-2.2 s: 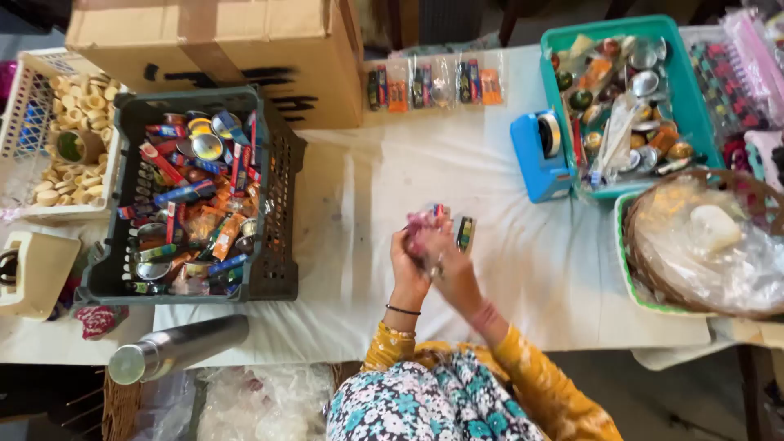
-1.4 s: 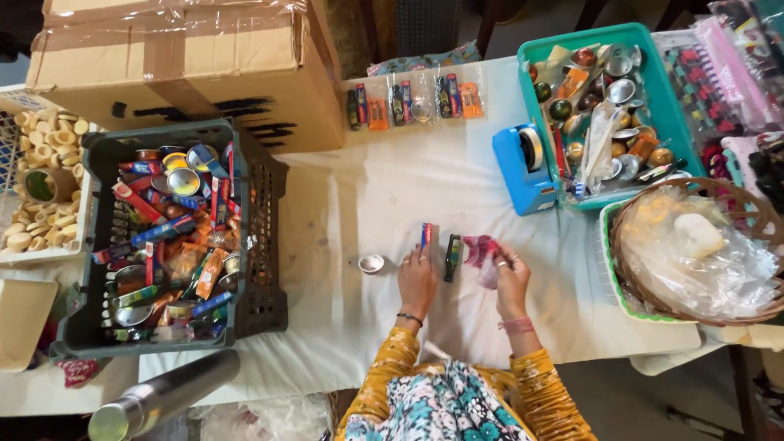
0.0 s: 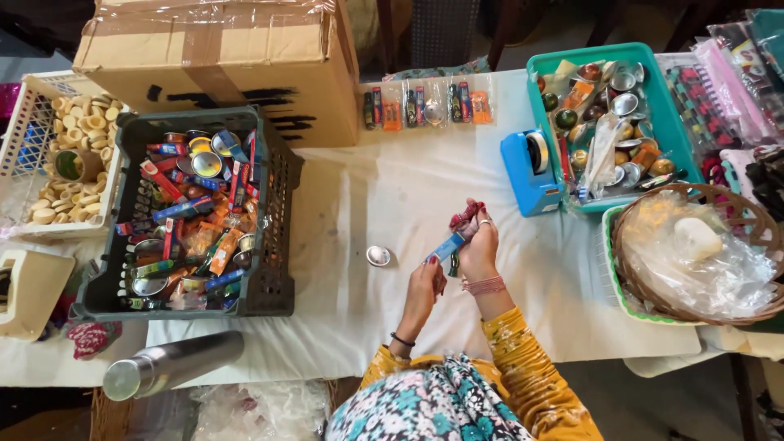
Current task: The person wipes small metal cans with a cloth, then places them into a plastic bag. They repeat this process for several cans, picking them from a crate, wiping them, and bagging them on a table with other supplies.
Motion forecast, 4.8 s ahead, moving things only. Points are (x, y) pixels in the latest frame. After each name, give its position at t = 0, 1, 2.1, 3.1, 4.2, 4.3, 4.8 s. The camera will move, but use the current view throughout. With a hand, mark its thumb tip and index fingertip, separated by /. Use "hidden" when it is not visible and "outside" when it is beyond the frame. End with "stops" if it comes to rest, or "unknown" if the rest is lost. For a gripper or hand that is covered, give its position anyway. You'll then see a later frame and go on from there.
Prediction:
pink and red cloth: (466, 219) (420, 256) (468, 260) (435, 243) (447, 247) (449, 240) (520, 251)
miniature red and blue toothpaste box: (448, 247) (431, 243) (407, 240) stops
miniature dark green bottle: (453, 263) (453, 263) (453, 236) hidden (447, 269) (448, 267) (418, 253)
left hand: (432, 257)/(437, 279) (397, 249)/(407, 236) (456, 261)/(442, 259) (425, 260)/(437, 277) (449, 288)/(440, 284) (454, 282)/(444, 273) (421, 271)/(408, 269)
right hand: (484, 205)/(470, 202) (427, 265)/(418, 251) (480, 252)/(474, 247) (441, 240)/(433, 227) (454, 221)/(443, 230) (448, 219)/(445, 224) (577, 214)/(582, 217)

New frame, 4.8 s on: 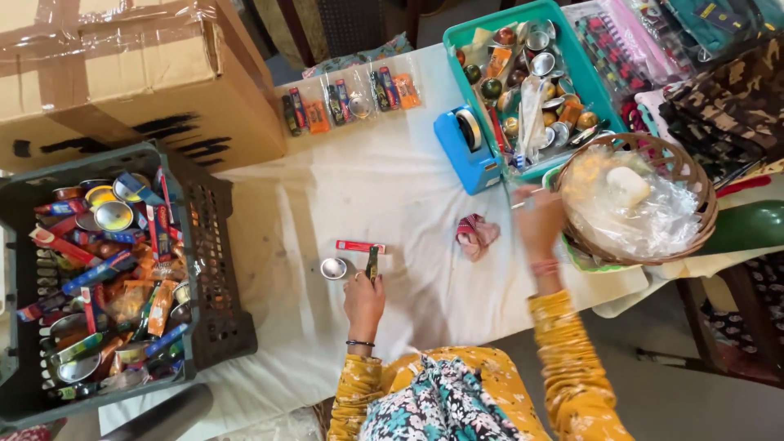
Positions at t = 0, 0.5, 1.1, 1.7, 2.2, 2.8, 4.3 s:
miniature dark green bottle: (371, 262) (375, 267) (374, 271) (359, 281) stops
off-white stone-like lump: (626, 187) (628, 180) (638, 170) stops
left hand: (380, 277)/(368, 277) (380, 279)/(369, 277) (381, 279)/(362, 274) (587, 208)/(572, 192) (582, 194)/(568, 195) (568, 206)/(559, 210) (178, 310)/(152, 303)
right hand: (517, 191)/(523, 194) (636, 186)/(638, 188) (601, 200)/(609, 185) (594, 215)/(617, 185) (592, 212)/(608, 180) (588, 214)/(604, 185) (438, 218)/(430, 214)

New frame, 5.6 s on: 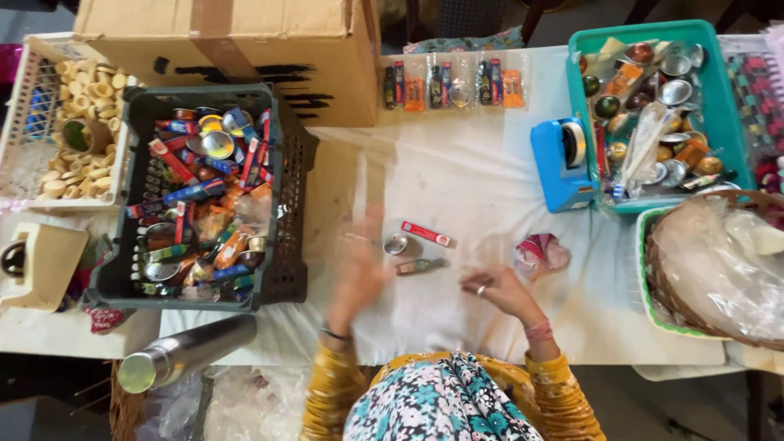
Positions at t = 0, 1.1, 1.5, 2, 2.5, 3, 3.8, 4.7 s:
miniature dark green bottle: (419, 266) (490, 236) (484, 252) (482, 259) (440, 283) (416, 273) (410, 272) hidden
small clear plastic bag: (447, 272) (430, 255) (436, 270) (437, 277) (442, 285) (417, 272) (411, 268) hidden
small clear plastic bag: hidden hidden hidden (481, 142) (481, 142) (417, 82) (306, 68) (222, 198)
left hand: (390, 264)/(375, 215) (429, 261)/(430, 257) (436, 269)/(438, 264) (434, 273)/(439, 267) (451, 280)/(454, 272) (420, 261)/(421, 254) (414, 259)/(413, 252) (401, 276)/(401, 271)
right hand: (476, 281)/(470, 276) (513, 243)/(517, 232) (498, 259)/(497, 248) (491, 265)/(491, 254) (445, 243)/(446, 238) (429, 133)/(439, 83) (365, 115)/(370, 111) (264, 238)/(259, 229)

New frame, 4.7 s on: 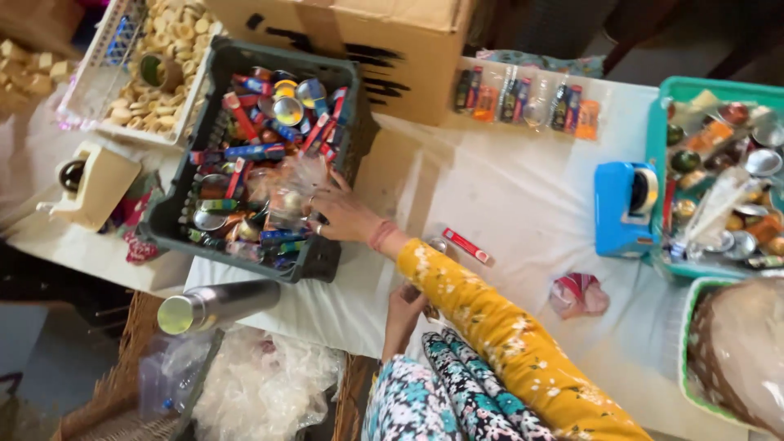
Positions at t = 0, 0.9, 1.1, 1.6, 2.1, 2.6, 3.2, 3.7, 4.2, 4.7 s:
miniature dark green bottle: hidden (498, 310) (512, 320) (518, 331) (531, 338) (527, 329) (495, 286) (488, 277) (474, 282) (431, 257)
small clear plastic bag: hidden (496, 312) (508, 322) (513, 332) (526, 340) (522, 332) (495, 287) (491, 281) (477, 276) (443, 240)
small clear plastic bag: (294, 186) (266, 136) (295, 118) (334, 151) (325, 175) hidden hidden hidden hidden hidden
left hand: (428, 292)/(430, 287) (245, 128)/(176, 118) (291, 137)/(271, 120) (328, 147)/(316, 142) (311, 198)/(318, 185) (314, 175)/(318, 164) (486, 294)/(485, 267) (468, 268)/(477, 257) (478, 285)/(484, 266) (438, 255)/(438, 240)
right hand: (312, 224)/(308, 213) (490, 310)/(487, 282) (505, 317)/(506, 292) (511, 326)/(516, 303) (524, 333)/(532, 312) (523, 326)/(531, 308) (505, 284)/(500, 258) (498, 290)/(501, 279) (488, 293)/(488, 288) (471, 271)/(484, 247)

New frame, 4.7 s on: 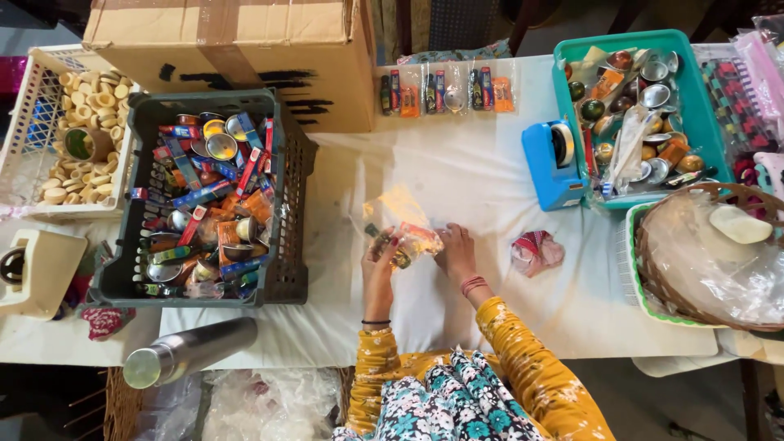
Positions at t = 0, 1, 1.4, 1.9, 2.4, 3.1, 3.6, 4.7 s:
small metal cup: (392, 246) (392, 246) (392, 246) (392, 246) (392, 246) (392, 246) (392, 246) (489, 210)
miniature red and blue toothpaste box: (420, 233) (482, 207) (474, 233) (459, 229) (451, 244) (449, 263) (431, 247) (429, 259)
miniature dark green bottle: (388, 247) (405, 255) (405, 255) (433, 275) (428, 276) (432, 264) (415, 242) (412, 254)
small clear plastic bag: (394, 228) (408, 254) (408, 253) (441, 272) (440, 274) (447, 264) (434, 248) (428, 256)
left hand: (394, 243)/(391, 230) (429, 257)/(418, 253) (428, 256)/(418, 254) (444, 265)/(450, 252) (439, 263)/(447, 248) (435, 260)/(438, 250) (432, 255)/(435, 236) (435, 265)/(432, 253)
right hand: (431, 252)/(437, 226) (463, 223)/(504, 174) (462, 244)/(467, 221) (459, 244)/(465, 197) (455, 233)/(459, 215) (455, 245)/(448, 240) (454, 261)/(445, 250) (490, 214)/(501, 195)

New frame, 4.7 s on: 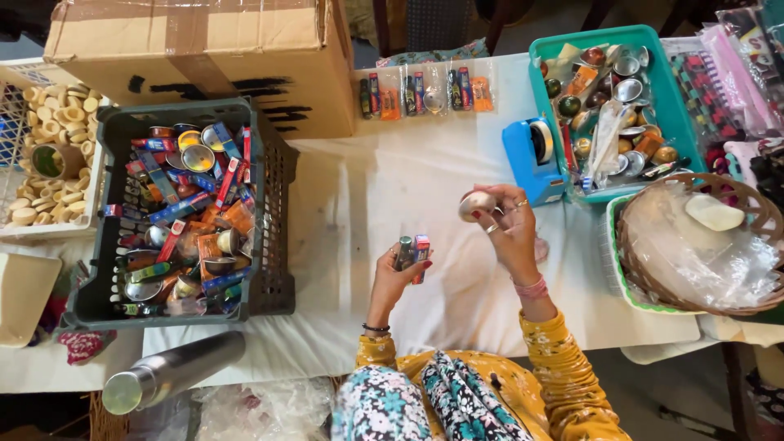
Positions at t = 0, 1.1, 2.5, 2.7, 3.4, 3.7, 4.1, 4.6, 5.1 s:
small metal cup: (477, 206) (449, 241) (440, 152) (413, 101) (399, 104) stops
miniature red and blue toothpaste box: (420, 257) (433, 240) (417, 146) (395, 89) (385, 91) stops
miniature dark green bottle: (403, 254) (417, 242) (409, 152) (381, 87) (372, 91) stops
small clear plastic bag: (419, 255) (434, 239) (425, 151) (399, 90) (388, 94) stops
miniature red and blue toothpaste box: (228, 181) (228, 181) (228, 181) (228, 181) (228, 181) (228, 181) (228, 181) (228, 179) (437, 228)
left hand: (427, 263)/(423, 251) (424, 249)/(428, 241) (397, 248)/(384, 227) (416, 244)/(390, 222) (423, 246)/(396, 222) (393, 222)/(391, 210) (251, 200)/(245, 194) (245, 195)/(218, 198) (408, 244)/(392, 248)
right hand: (478, 210)/(488, 191) (456, 246)/(454, 243) (448, 143)/(447, 140) (432, 96)/(425, 91) (413, 127)/(420, 100) (444, 240)/(455, 210) (453, 286)/(453, 261) (451, 290)/(451, 264) (429, 240)/(433, 239)

